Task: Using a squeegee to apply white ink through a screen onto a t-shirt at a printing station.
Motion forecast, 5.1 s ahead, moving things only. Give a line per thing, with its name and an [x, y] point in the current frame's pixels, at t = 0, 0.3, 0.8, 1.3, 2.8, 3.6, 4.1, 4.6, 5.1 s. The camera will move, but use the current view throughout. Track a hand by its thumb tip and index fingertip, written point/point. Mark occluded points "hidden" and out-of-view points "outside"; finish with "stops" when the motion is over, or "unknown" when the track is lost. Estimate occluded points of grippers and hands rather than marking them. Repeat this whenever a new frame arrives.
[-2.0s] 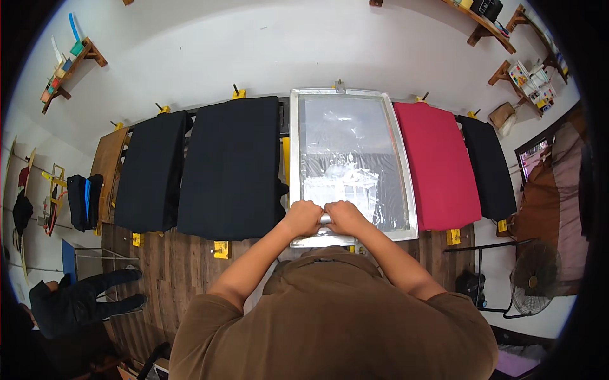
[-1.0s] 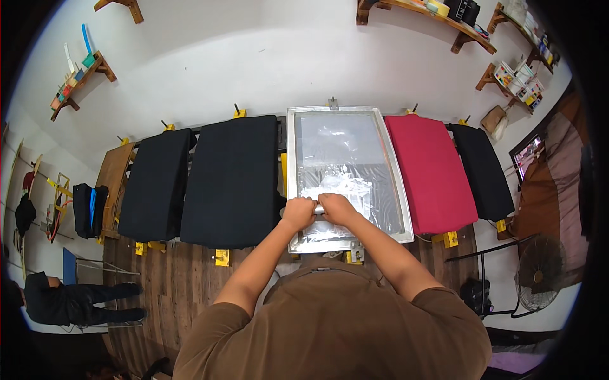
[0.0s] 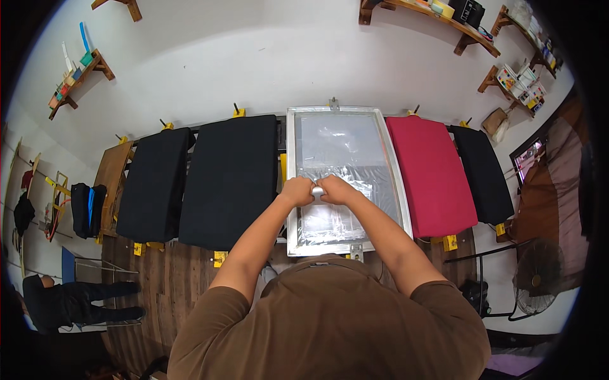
metal-handled squeegee: [317, 191] [320, 194] [320, 238] [319, 251] stops
left hand: [311, 197]/[310, 193] [311, 200]/[310, 198] [312, 238]/[311, 238] [316, 261]/[314, 244] [223, 235]/[223, 248] [242, 254]/[228, 257] stops
right hand: [324, 198]/[322, 190] [324, 203]/[323, 194] [327, 240]/[325, 233] [325, 261]/[322, 243] [360, 256]/[349, 263] [363, 257]/[357, 264] stops

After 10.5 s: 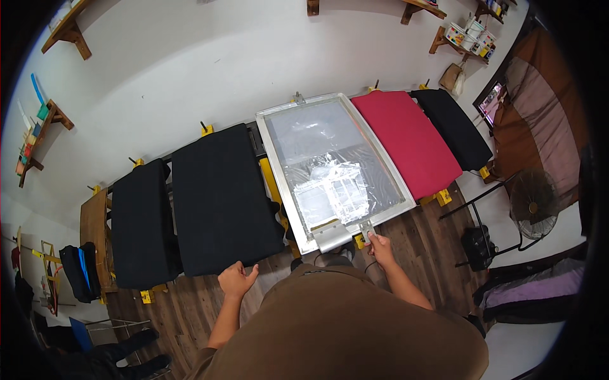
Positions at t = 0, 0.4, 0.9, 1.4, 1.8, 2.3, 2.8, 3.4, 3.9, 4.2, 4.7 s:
left hand: [256, 266]/[242, 276] [256, 266]/[242, 275] [256, 266]/[241, 274] [256, 265]/[242, 274] [256, 265]/[242, 274] [255, 265]/[242, 274] [256, 266]/[242, 274] [256, 266]/[242, 274] [256, 262]/[244, 272] [305, 255]/[291, 255] [320, 234]/[319, 229]
right hand: [370, 233]/[366, 243] [369, 232]/[368, 242] [369, 233]/[367, 243] [370, 232]/[366, 242] [369, 232]/[366, 242] [370, 232]/[366, 241] [370, 232]/[366, 242] [370, 231]/[367, 242] [371, 232]/[373, 239] [342, 250]/[346, 233] [330, 232]/[327, 223]

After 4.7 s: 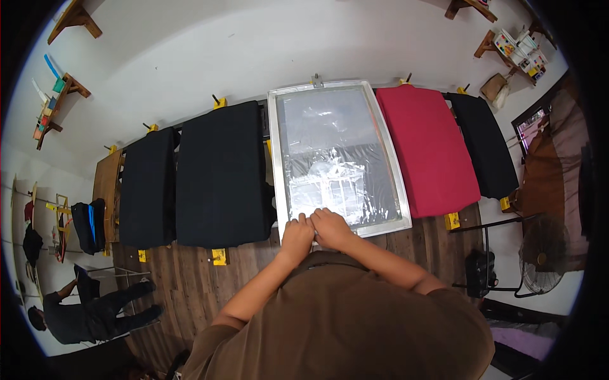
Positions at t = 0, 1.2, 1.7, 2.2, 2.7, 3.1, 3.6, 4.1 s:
metal-handled squeegee: [312, 228] [315, 230] [317, 230] [314, 212] [346, 192] [356, 195] [358, 190] [353, 191]
left hand: [306, 232]/[306, 227] [306, 228]/[307, 225] [307, 229]/[308, 226] [308, 216]/[308, 204] [275, 228]/[268, 236] [215, 229]/[211, 233] [206, 235]/[195, 236] [198, 234]/[184, 236]
right hand: [317, 233]/[315, 223] [321, 228]/[319, 222] [322, 225]/[319, 222] [320, 212]/[317, 204] [343, 196]/[345, 191] [354, 197]/[358, 198] [357, 193]/[360, 192] [351, 193]/[357, 193]

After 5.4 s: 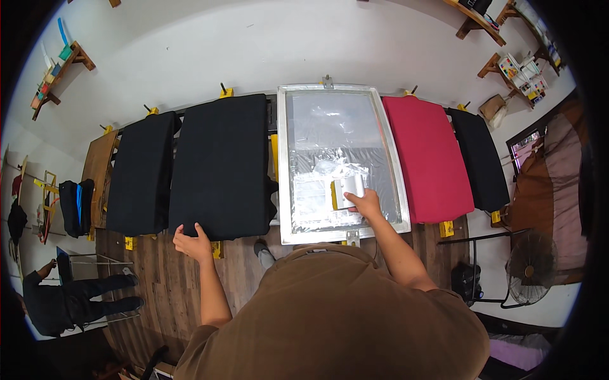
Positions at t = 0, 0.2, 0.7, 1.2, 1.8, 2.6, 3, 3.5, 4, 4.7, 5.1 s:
metal-handled squeegee: [347, 192] [348, 192] [348, 192] [352, 182] [313, 184] [313, 180] [313, 181] [311, 175] [306, 176] [311, 175] [312, 180]
left hand: [195, 225]/[180, 226] [197, 225]/[181, 225] [197, 226]/[183, 224] [199, 226]/[184, 224] [199, 230]/[189, 222] [204, 236]/[197, 223] [210, 228]/[201, 221] [289, 182]/[284, 161] [297, 179]/[297, 169] [305, 180]/[304, 175] [304, 184]/[305, 180]
right hand: [346, 194]/[350, 194] [347, 194]/[351, 194] [348, 193]/[350, 193] [355, 182]/[355, 180] [318, 189]/[323, 179] [318, 185]/[319, 174] [319, 186]/[321, 176] [317, 181]/[319, 170] [316, 181]/[318, 171] [317, 180]/[318, 172] [319, 185]/[318, 179]

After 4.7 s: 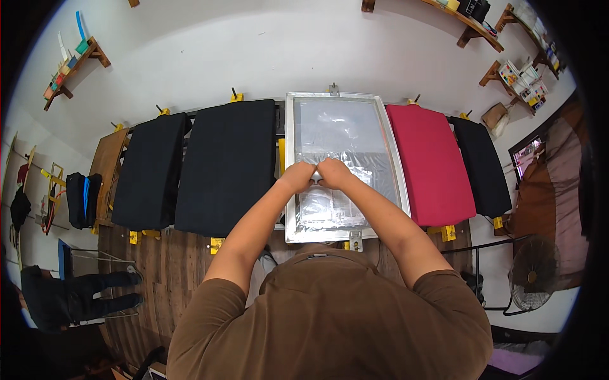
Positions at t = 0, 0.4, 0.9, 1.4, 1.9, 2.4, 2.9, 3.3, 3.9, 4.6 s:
metal-handled squeegee: [316, 178] [317, 182] [319, 210] [319, 228] [318, 197] [317, 173] [316, 182] [318, 206] [320, 222] [317, 170]
left hand: [311, 182]/[310, 177] [310, 186]/[310, 182] [309, 211]/[310, 209] [310, 227]/[310, 225] [311, 206]/[307, 200] [311, 181]/[310, 175] [309, 187]/[309, 182] [311, 204]/[311, 202] [311, 223]/[310, 220] [309, 179]/[308, 173]
right hand: [322, 182]/[324, 175] [323, 188]/[323, 182] [326, 211]/[326, 209] [326, 227]/[326, 225] [327, 204]/[326, 199] [325, 181]/[324, 175] [325, 187]/[324, 181] [326, 206]/[325, 201] [326, 225]/[327, 219] [322, 178]/[326, 173]

